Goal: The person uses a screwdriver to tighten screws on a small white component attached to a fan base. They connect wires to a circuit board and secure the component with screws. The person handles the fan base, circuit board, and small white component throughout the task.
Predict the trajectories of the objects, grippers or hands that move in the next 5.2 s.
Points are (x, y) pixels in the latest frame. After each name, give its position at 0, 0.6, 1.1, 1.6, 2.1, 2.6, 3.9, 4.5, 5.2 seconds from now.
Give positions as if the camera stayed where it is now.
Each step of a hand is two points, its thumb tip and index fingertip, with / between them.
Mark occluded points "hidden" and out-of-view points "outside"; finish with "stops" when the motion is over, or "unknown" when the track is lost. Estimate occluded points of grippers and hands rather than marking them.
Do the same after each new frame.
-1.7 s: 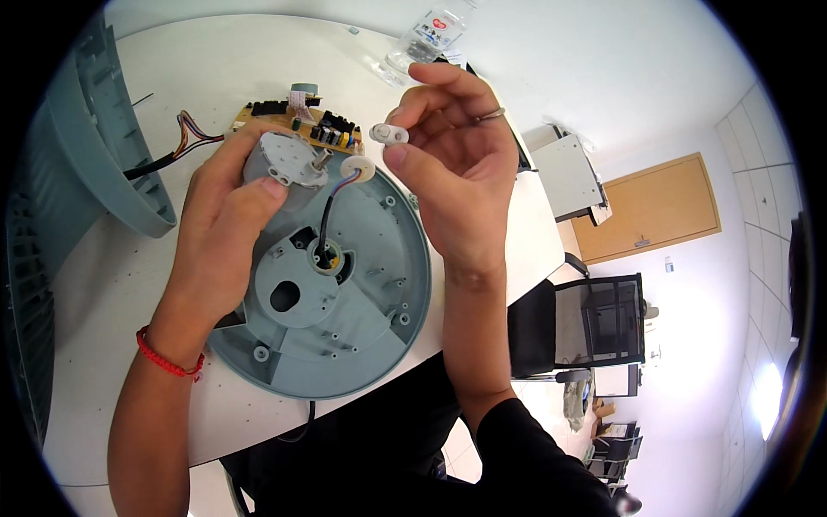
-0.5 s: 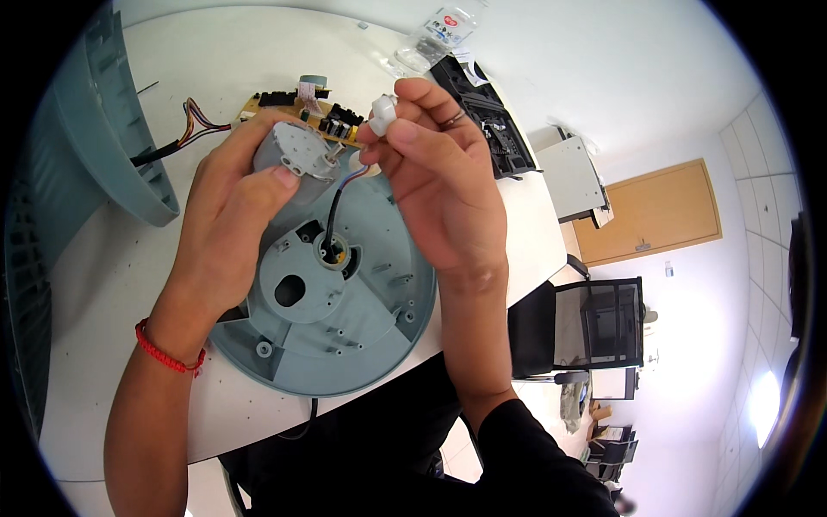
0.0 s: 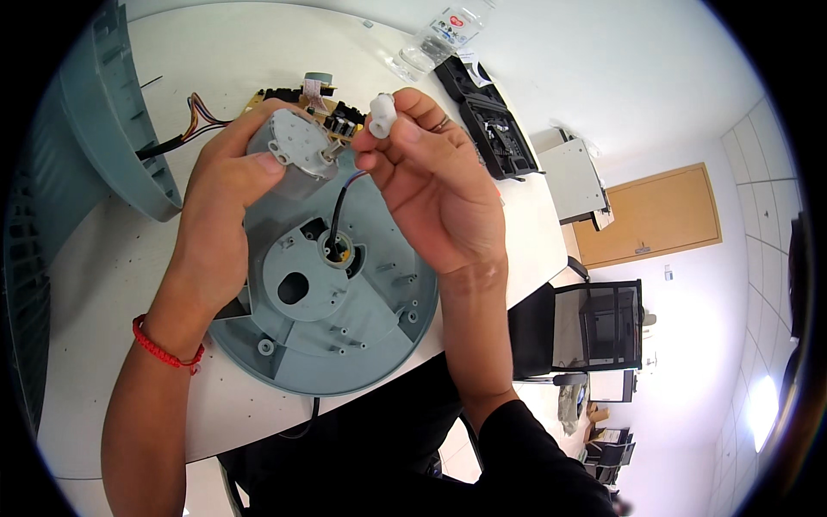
small round gray motor: (296, 149) (293, 155) (296, 152) (296, 149) (295, 141) (303, 141) (307, 141) (299, 134) (314, 148)
small white plastic crank: (381, 115) (354, 138) (344, 139) (340, 135) (337, 125) (345, 121) (341, 120) (329, 107) (346, 123)
left hand: (265, 157)/(310, 132) (256, 156)/(309, 131) (267, 147)/(294, 118) (276, 143)/(303, 125) (281, 137)/(308, 124) (288, 132)/(307, 121) (290, 131)/(296, 127) (285, 122)/(313, 119) (300, 138)/(306, 134)
right hand: (409, 128)/(395, 95) (377, 153)/(376, 106) (356, 160)/(382, 99) (348, 158)/(381, 94) (344, 146)/(383, 91) (355, 142)/(397, 104) (319, 182)/(365, 128) (316, 175)/(367, 93) (321, 186)/(351, 120)

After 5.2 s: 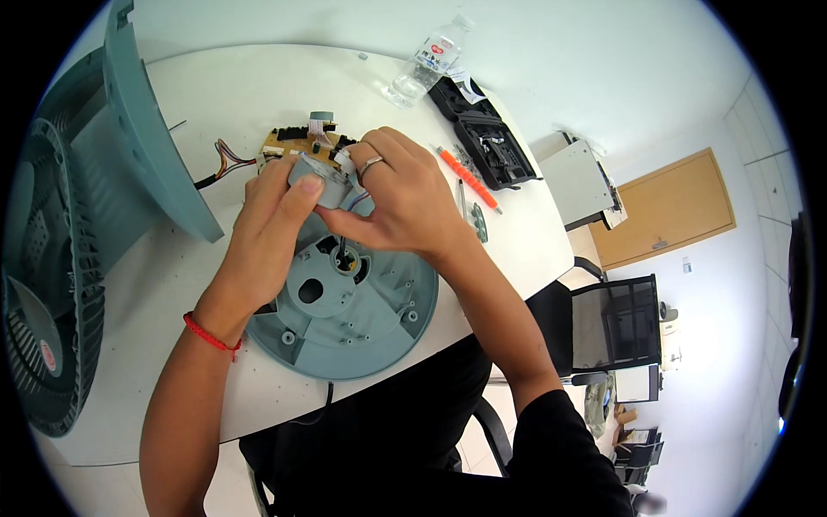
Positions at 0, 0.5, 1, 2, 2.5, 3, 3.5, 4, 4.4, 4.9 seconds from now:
small round gray motor: (322, 182) (320, 169) (326, 188) (316, 196) (321, 199) (323, 210) (328, 204) (330, 199) (322, 198) (330, 198)
small white plastic crank: (345, 160) (339, 146) (352, 174) (346, 177) (341, 176) (338, 195) (334, 187) (334, 180) (329, 175) (341, 178)
black and yellow screwdriver: (466, 248) (466, 248) (466, 248) (410, 302) (565, 207) (495, 163) (483, 207) (495, 205) (524, 158) (638, 273)
left hand: (309, 176)/(315, 170) (321, 174)/(322, 162) (338, 214)/(325, 151) (319, 212)/(308, 165) (331, 218)/(315, 160) (330, 224)/(331, 173) (333, 221)/(335, 176) (334, 217)/(324, 170) (336, 218)/(323, 168) (330, 221)/(320, 168)
right hand: (330, 212)/(349, 158) (335, 199)/(355, 134) (456, 264)/(479, 267) (435, 351)/(410, 322) (480, 194)/(472, 193) (443, 149)/(468, 144) (440, 168)/(474, 172) (460, 156)/(477, 156) (446, 130)/(430, 115) (697, 224)/(681, 244)

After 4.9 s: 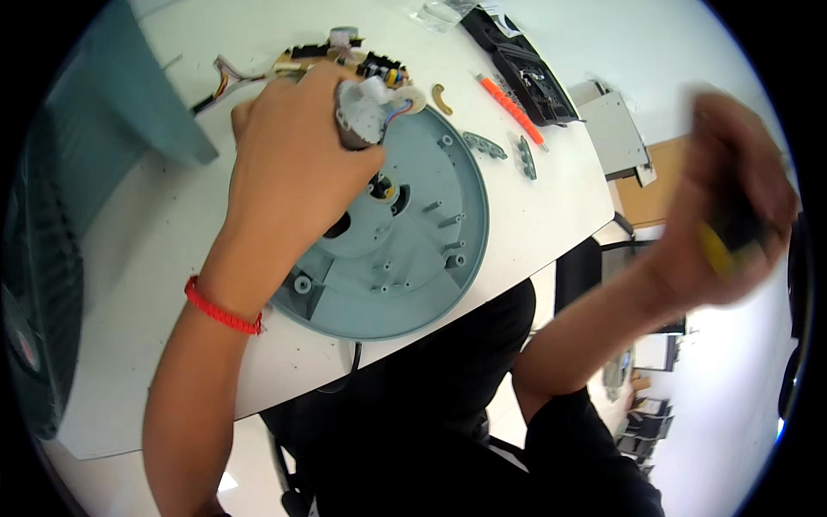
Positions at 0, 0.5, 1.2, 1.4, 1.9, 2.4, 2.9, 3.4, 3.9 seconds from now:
small round gray motor: (360, 114) (332, 119) (340, 110) (340, 110) (340, 110) (340, 110) (340, 110) (340, 110) hidden
small white plastic crank: (375, 89) (334, 100) (343, 89) (343, 89) (343, 89) (343, 89) (343, 89) (343, 89) hidden
black and yellow screwdriver: (737, 226) (721, 335) (690, 413) (709, 396) (619, 274) (565, 210) (539, 111) (605, 87) (612, 84)
left hand: (360, 142)/(347, 80) (324, 153)/(323, 88) (718, 506)/(720, 499) unknown

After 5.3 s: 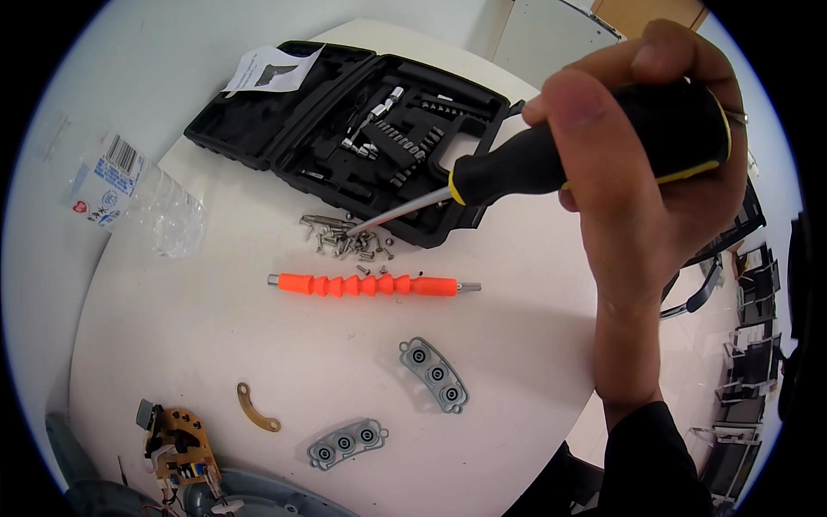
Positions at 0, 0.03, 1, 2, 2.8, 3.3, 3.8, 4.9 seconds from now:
black and yellow screwdriver: (460, 182) (456, 184) (467, 176) (467, 175) (542, 183) (524, 206) (542, 141) (464, 162)
small black screw: hidden hidden hidden hidden hidden hidden (351, 227) (320, 281)
right hand: (556, 100)/(632, 48) (554, 99)/(630, 47) (563, 85)/(601, 35) (548, 59)/(599, 50) (593, 82)/(641, 69) (607, 96)/(665, 79) (609, 95)/(630, 87) (544, 55)/(558, 48)

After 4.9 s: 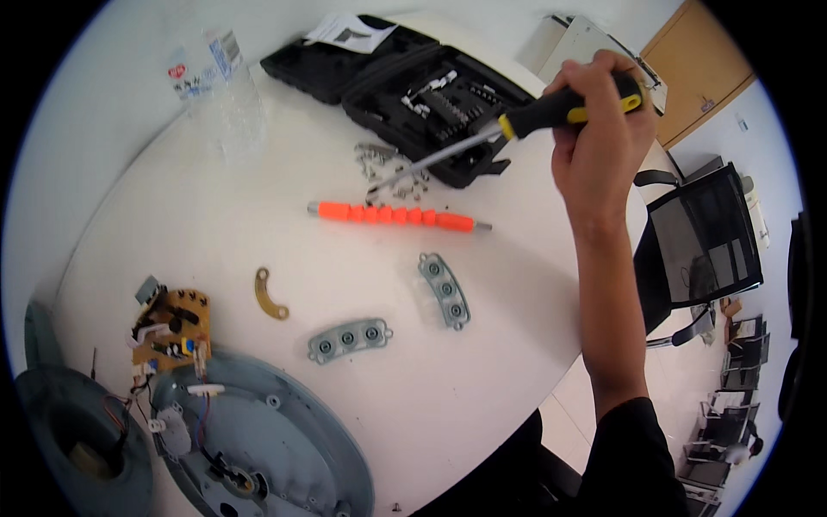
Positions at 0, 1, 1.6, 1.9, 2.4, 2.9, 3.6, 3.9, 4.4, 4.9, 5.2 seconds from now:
black and yellow screwdriver: (508, 127) (535, 132) (268, 246) (266, 246) (275, 241) (285, 212) (245, 234) (240, 249) (238, 257) (227, 273) (226, 272)
small black screw: (372, 191) (344, 196) (177, 380) (178, 370) (159, 403) (148, 407) (150, 394) stops
left hand: outside outside (186, 445)/(130, 411) (181, 432)/(144, 408) (164, 433)/(146, 421) (150, 420)/(144, 409) (147, 413)/(143, 397) stops
right hand: (578, 65)/(589, 64) (610, 79)/(620, 88) (299, 109)/(348, 108) (277, 144)/(303, 150) (284, 150)/(314, 177) (319, 117)/(339, 136) (312, 105)/(353, 121) (303, 104)/(344, 128) (301, 111)/(343, 131) (287, 115)/(324, 125) (288, 115)/(319, 128)

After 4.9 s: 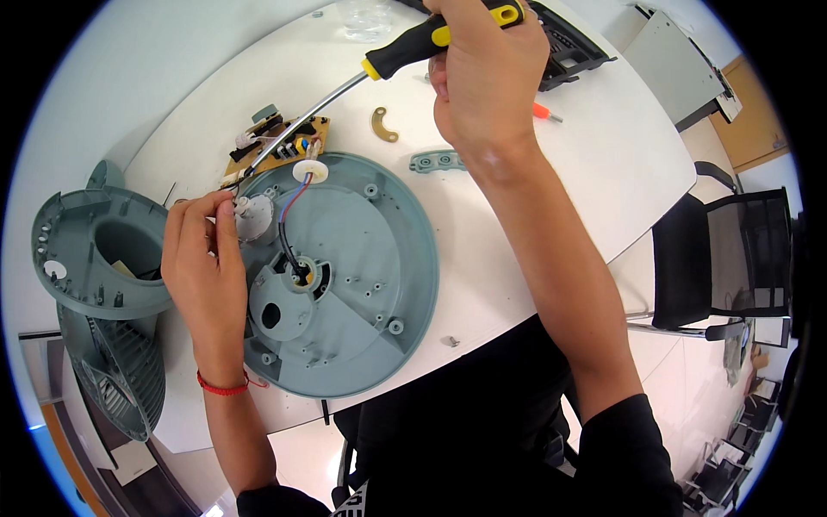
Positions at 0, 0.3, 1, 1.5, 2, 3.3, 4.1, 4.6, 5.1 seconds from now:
black and yellow screwdriver: (372, 69) (371, 69) (363, 78) (354, 83) (348, 84) (351, 97) (341, 97) (314, 106) (299, 100)
left hand: (225, 205)/(225, 196) (224, 206)/(224, 198) (218, 205)/(219, 208) (218, 195)/(219, 205) (206, 204)/(213, 188) (236, 204)/(238, 193) (235, 205)/(238, 196) (232, 205)/(235, 198) (227, 203)/(232, 193)
right hand: outside/(457, 1) outside/(454, 2) outside/(441, 10) outside/(435, 3) (409, 2)/(440, 6) (406, 15)/(438, 6) (392, 6)/outside (360, 22)/outside (340, 0)/outside

